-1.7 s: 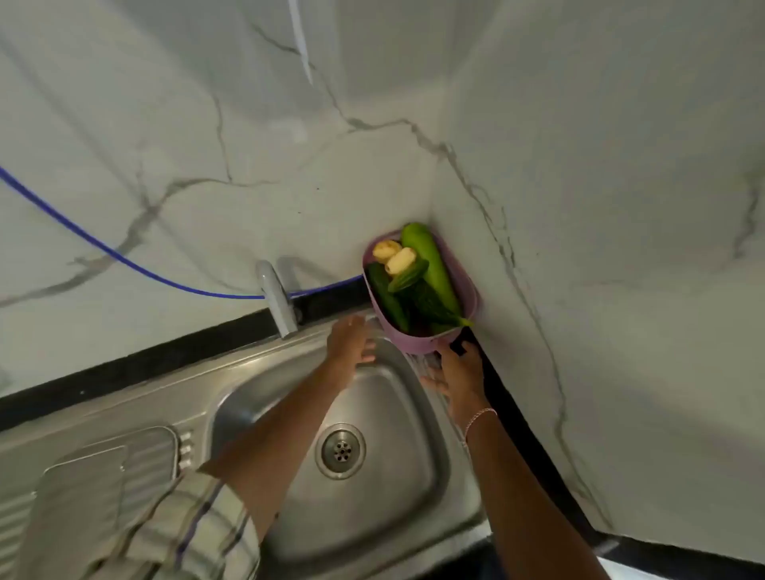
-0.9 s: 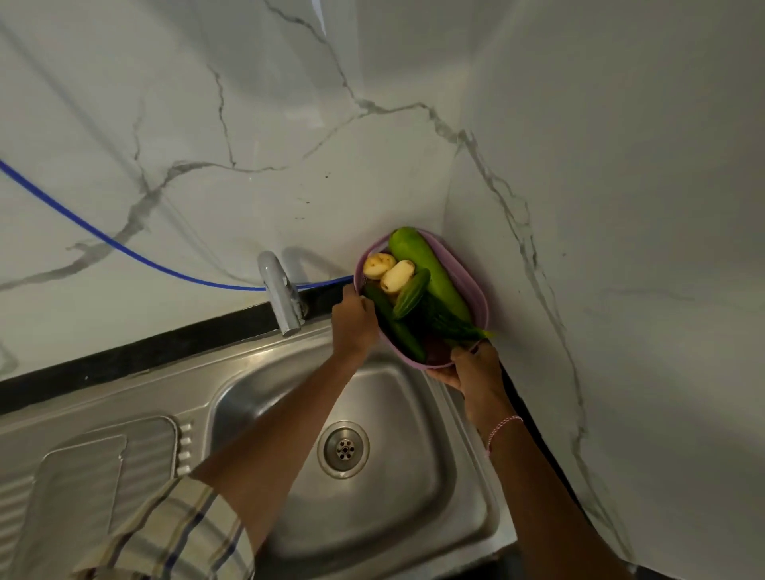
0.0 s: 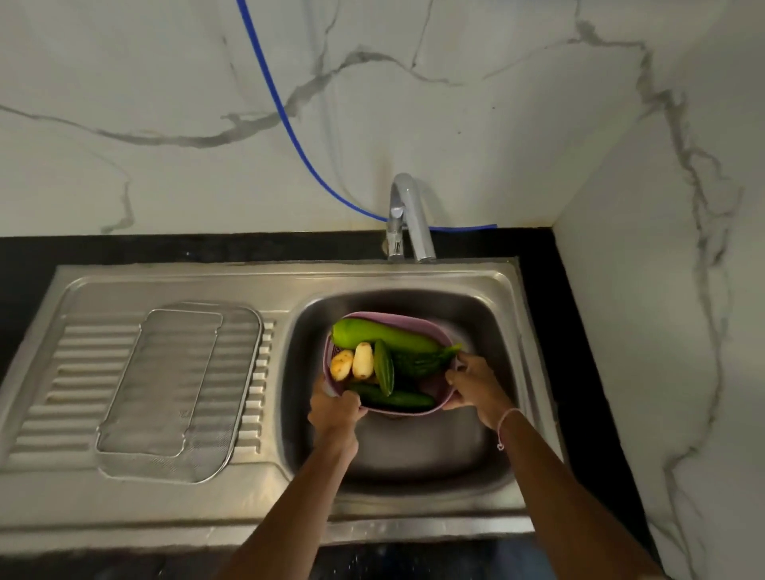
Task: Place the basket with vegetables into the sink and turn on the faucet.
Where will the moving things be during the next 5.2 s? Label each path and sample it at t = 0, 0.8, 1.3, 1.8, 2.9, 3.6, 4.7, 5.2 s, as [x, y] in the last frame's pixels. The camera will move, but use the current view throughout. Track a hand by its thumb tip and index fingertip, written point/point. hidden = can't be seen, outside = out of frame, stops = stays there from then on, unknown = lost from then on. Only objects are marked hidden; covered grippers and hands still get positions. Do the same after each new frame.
purple plastic vegetable basket: [391, 365] [399, 353] [399, 353] [399, 353] [399, 353] [390, 372] [399, 378] [401, 379]
left hand: [352, 405]/[335, 370] [348, 374]/[342, 367] [88, 354]/[99, 343] [100, 368]/[125, 391] [128, 390]/[139, 370] [346, 393]/[357, 388] [360, 405]/[360, 396] [378, 400]/[361, 395]
right hand: [448, 381]/[444, 358] [462, 354]/[490, 337] [255, 383]/[263, 379] [219, 387]/[232, 383] [255, 355]/[255, 367] [386, 374]/[395, 375] [427, 412]/[417, 407] [426, 412]/[418, 405]

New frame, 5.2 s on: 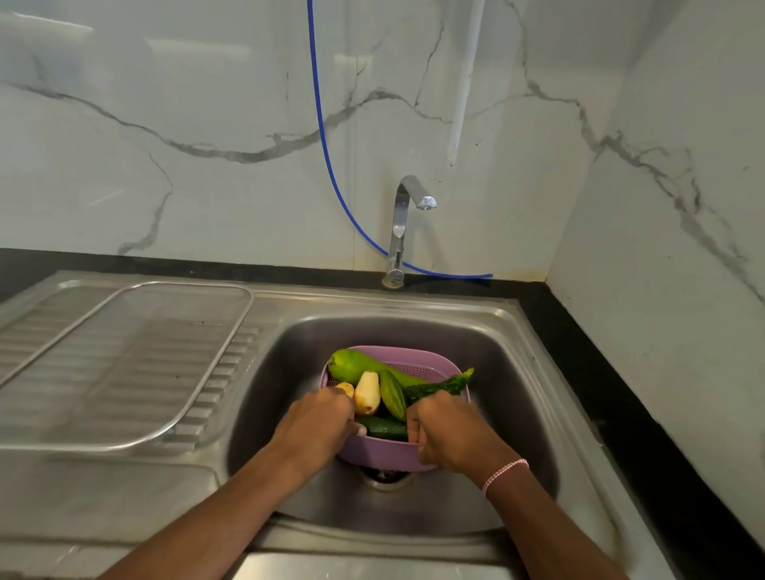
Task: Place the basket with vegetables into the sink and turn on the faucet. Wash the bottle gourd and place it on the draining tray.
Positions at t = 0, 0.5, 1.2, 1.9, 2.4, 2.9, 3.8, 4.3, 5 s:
light green bottle gourd: [377, 370] [375, 370] [375, 374] [375, 374] [375, 374] [368, 375] [398, 363] [421, 342] [362, 336]
left hand: [365, 423]/[344, 419] [365, 416]/[339, 421] [327, 374]/[337, 360] [315, 369]/[332, 373] [318, 368]/[331, 364] [315, 355]/[337, 340] [370, 363]/[400, 323] [405, 352]/[385, 304] [379, 353]/[362, 319]
right hand: [427, 453]/[416, 441] [424, 454]/[414, 446] [415, 359]/[415, 369] [392, 278]/[392, 259] [419, 298]/[392, 266] [374, 413]/[392, 387] [401, 369]/[407, 342] [392, 327]/[429, 288] [396, 285]/[408, 300]

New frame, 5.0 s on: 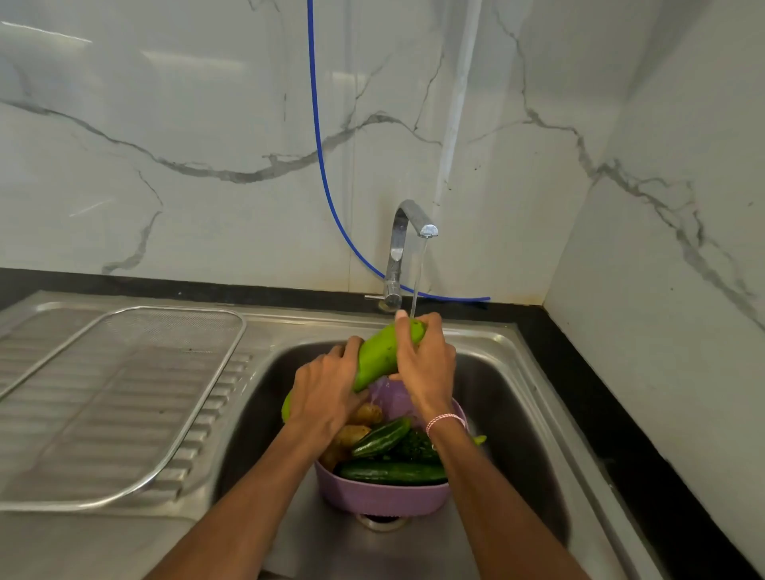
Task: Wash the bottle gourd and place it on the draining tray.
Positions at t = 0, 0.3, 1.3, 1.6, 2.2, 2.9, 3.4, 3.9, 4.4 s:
light green bottle gourd: [360, 365] [363, 354] [349, 371] [348, 374] [349, 366] [359, 372] [360, 379] [377, 393] [378, 377]
left hand: [377, 382]/[359, 346] [384, 366]/[352, 340] [367, 392]/[362, 343] [372, 390]/[363, 344] [373, 381]/[354, 348] [383, 387]/[367, 347] [378, 390]/[357, 363] [400, 414]/[385, 397] [393, 410]/[372, 374]
right hand: [396, 312]/[407, 327] [377, 290]/[388, 302] [416, 323]/[413, 345] [396, 329]/[402, 348] [402, 314]/[382, 309] [383, 337]/[386, 323] [365, 330]/[370, 330] [381, 324]/[395, 325] [385, 330]/[391, 320]

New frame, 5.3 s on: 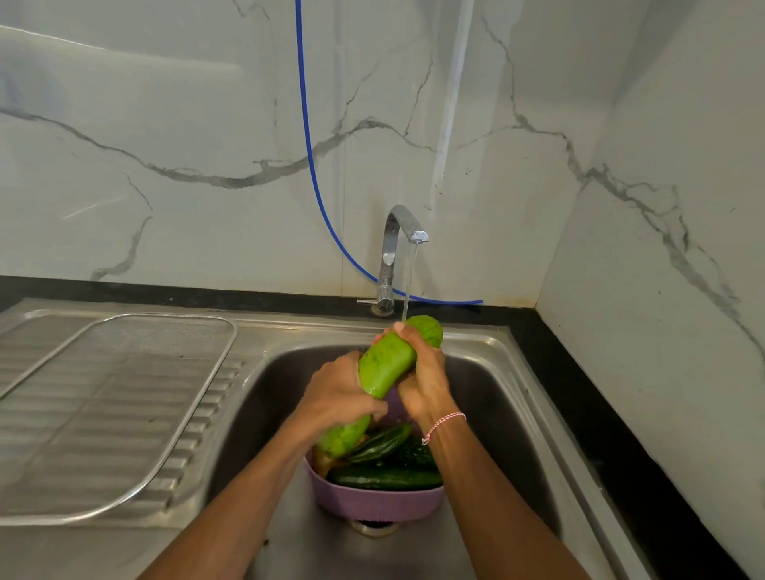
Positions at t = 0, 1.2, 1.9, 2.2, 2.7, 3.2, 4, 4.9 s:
light green bottle gourd: [374, 380] [393, 369] [406, 359] [412, 353] [423, 355] [408, 349] [415, 343] [379, 374]
left hand: [384, 416]/[373, 377] [379, 410]/[377, 398] [391, 402]/[374, 353] [400, 365]/[393, 379] [410, 387]/[382, 353] [373, 348]/[393, 384] [363, 343]/[396, 387] [381, 357]/[360, 341]
right hand: [387, 327]/[390, 329] [391, 336]/[397, 333] [408, 327]/[406, 335] [418, 324]/[410, 330] [408, 331]/[404, 342] [390, 334]/[389, 336] [394, 336]/[393, 321] [374, 411]/[382, 383]

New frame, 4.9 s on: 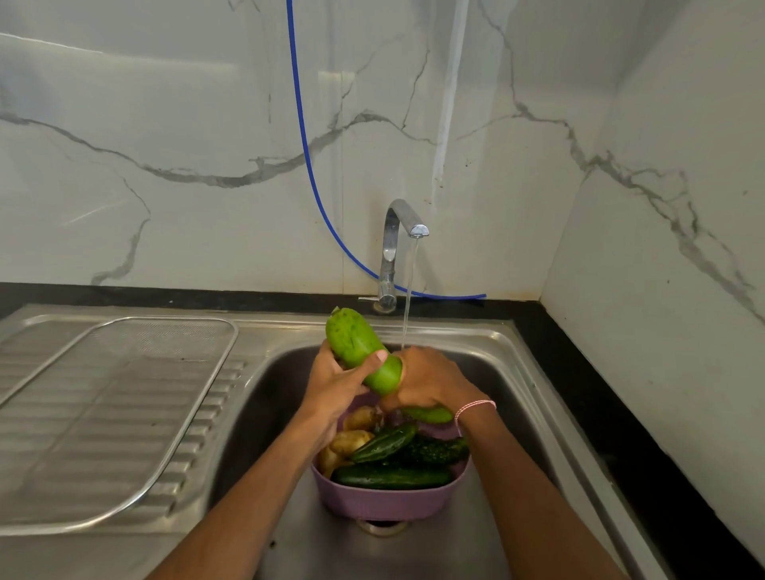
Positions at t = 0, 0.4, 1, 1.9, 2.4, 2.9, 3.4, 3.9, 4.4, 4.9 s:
light green bottle gourd: [382, 372] [379, 363] [378, 359] [354, 366] [348, 366] [337, 368] [345, 370] [331, 369] [331, 366] [337, 366]
left hand: [384, 355]/[363, 339] [358, 339]/[332, 337] [361, 367]/[346, 331] [355, 398]/[354, 351] [353, 380]/[357, 347] [345, 375]/[344, 348] [357, 386]/[344, 351] [330, 397]/[339, 358] [331, 389]/[340, 352] [350, 388]/[338, 361]
right hand: [379, 409]/[386, 380] [379, 389]/[390, 346] [381, 382]/[391, 344] [367, 384]/[365, 340] [366, 387]/[372, 367] [394, 345]/[383, 352] [382, 323]/[385, 324] [411, 330]/[400, 357] [392, 352]/[391, 381] [398, 320]/[369, 324]

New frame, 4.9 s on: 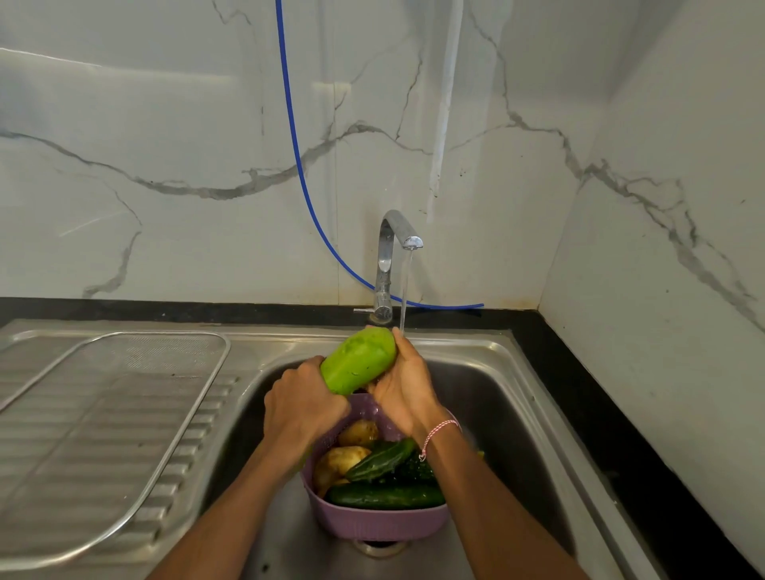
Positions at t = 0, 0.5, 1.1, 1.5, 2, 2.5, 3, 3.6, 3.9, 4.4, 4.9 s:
light green bottle gourd: [331, 380] [339, 414] [346, 422] [354, 418] [353, 420] [331, 379] [348, 400] [345, 443] [360, 426] [321, 379] [53, 386]
left hand: [344, 404]/[333, 375] [350, 435]/[352, 428] [381, 415]/[376, 435] [377, 383]/[385, 428] [381, 439]/[375, 427] [339, 408]/[332, 370] [389, 420]/[354, 386] [385, 420]/[359, 462] [376, 380]/[394, 448] [316, 422]/[316, 355] [45, 426]/outside
right hand: [394, 332]/[364, 337] [388, 335]/[369, 328] [368, 344]/[367, 345] [362, 376]/[370, 349] [379, 337]/[373, 349] [400, 344]/[396, 364] [415, 345]/[410, 386] [399, 391]/[393, 404] [414, 384]/[409, 374] [377, 340]/[384, 346] [91, 319]/[147, 318]

